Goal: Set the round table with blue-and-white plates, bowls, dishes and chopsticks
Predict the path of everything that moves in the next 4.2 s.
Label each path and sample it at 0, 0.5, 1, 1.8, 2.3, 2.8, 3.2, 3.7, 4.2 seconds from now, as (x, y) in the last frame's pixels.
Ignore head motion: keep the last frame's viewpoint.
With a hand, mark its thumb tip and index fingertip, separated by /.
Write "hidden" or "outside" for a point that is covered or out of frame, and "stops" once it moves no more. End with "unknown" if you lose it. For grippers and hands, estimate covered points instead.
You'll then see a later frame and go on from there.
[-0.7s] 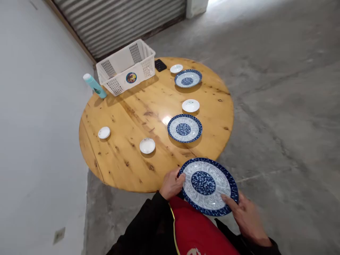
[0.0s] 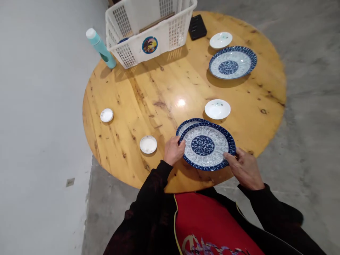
blue-and-white plate: (206, 146) (201, 139) (199, 139) (198, 138) (196, 142) (198, 161) (233, 171) outside outside
left hand: (183, 141)/(181, 147) (179, 138)/(179, 138) (179, 138)/(176, 132) (181, 134)/(176, 134) (183, 134)/(182, 139) (184, 151)/(185, 150) (219, 158)/(214, 156) outside/(338, 168) outside
right hand: (225, 152)/(227, 158) (218, 143)/(220, 142) (216, 142)/(219, 132) (212, 137)/(214, 135) (213, 137)/(211, 138) (216, 155)/(208, 153) (258, 171)/(238, 161) unknown

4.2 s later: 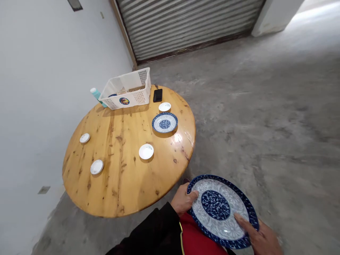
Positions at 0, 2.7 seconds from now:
blue-and-white plate: (220, 210) (171, 125)
right hand: (233, 214)/(226, 207) (177, 118)/(176, 118)

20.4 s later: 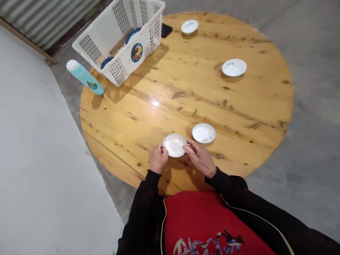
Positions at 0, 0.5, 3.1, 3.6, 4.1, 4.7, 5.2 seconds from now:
small white dish: (174, 145) (202, 132) outside outside outside (301, 44) (269, 45)
left hand: (162, 148)/(164, 151) (193, 135)/(190, 133) outside/(336, 145) outside outside (299, 50)/(291, 58) (276, 50)/(268, 58)
right hand: (185, 146)/(182, 144) (213, 133)/(212, 129) outside outside unknown

